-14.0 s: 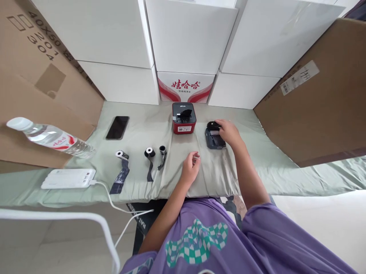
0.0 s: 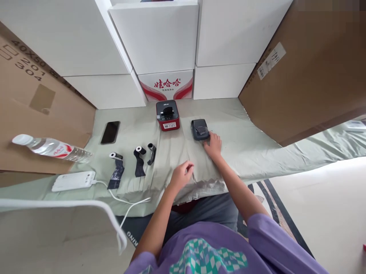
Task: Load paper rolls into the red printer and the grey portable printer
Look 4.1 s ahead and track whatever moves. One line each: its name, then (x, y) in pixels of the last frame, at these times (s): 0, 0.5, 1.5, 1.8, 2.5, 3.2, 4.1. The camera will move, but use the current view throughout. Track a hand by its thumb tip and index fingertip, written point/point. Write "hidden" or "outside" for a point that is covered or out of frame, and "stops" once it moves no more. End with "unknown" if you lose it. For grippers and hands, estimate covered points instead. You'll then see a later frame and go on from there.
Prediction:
white paper roll with short grey tail: hidden hidden hidden hidden (198, 126) (198, 126) (203, 117)
left hand: (191, 167)/(194, 167) (190, 128)/(192, 125) (189, 132)/(193, 130) (190, 132)/(194, 130) (189, 127)/(192, 120) (195, 121)/(198, 119) (199, 122)/(199, 117)
right hand: (207, 142)/(208, 133) (211, 121)/(206, 120) (210, 120)/(208, 116) stops

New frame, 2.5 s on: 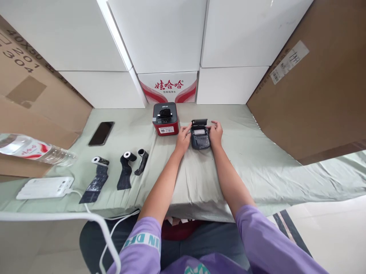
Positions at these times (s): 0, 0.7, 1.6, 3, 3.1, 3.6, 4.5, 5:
white paper roll with short grey tail: (200, 132) (200, 132) (205, 122) (154, 153) stops
paper roll with streaked black strip: (101, 161) (101, 161) (101, 161) (101, 161) (101, 161) (101, 161) (95, 116) (177, 107)
paper roll with plain black strip: (129, 156) (129, 156) (129, 156) (130, 150) (126, 149) (124, 153) stops
left hand: (188, 133)/(193, 125) (196, 126)/(199, 124) (201, 127)/(201, 122) (124, 152)/(125, 151) (121, 149)/(121, 148) (123, 156)/(119, 157) (90, 114)/(95, 109) (175, 109)/(182, 107)

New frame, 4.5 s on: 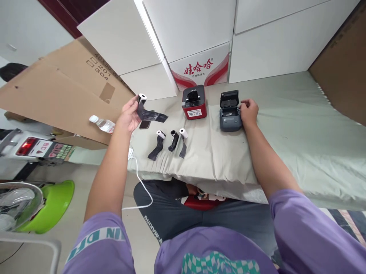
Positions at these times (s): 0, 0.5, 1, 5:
paper roll with streaked black strip: (141, 104) (210, 83) (237, 104) (231, 121)
left hand: (139, 101)/(141, 98) (201, 90)/(208, 86) (231, 111)/(229, 107) (218, 87)/(217, 90)

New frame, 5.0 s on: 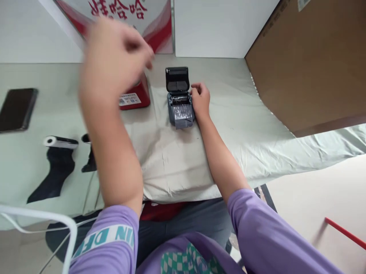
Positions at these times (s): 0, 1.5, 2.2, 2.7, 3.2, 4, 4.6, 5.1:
red printer with black lid: (135, 93) (135, 93) (135, 93) (135, 93) (135, 93) (116, 73) (120, 75) (120, 75)
black-wrapped paper roll: hidden hidden hidden hidden hidden (119, 71) (60, 93) outside
left hand: (153, 51)/(155, 58) (175, 93)/(174, 86) (175, 104)/(174, 94) (176, 103)/(172, 95) (95, 94)/(101, 85) (100, 86)/(104, 82) (120, 78)/(126, 74) outside
right hand: (191, 84)/(190, 87) (193, 82)/(195, 84) (186, 98)/(181, 79) (186, 100)/(182, 80) (190, 90)/(190, 79) stops

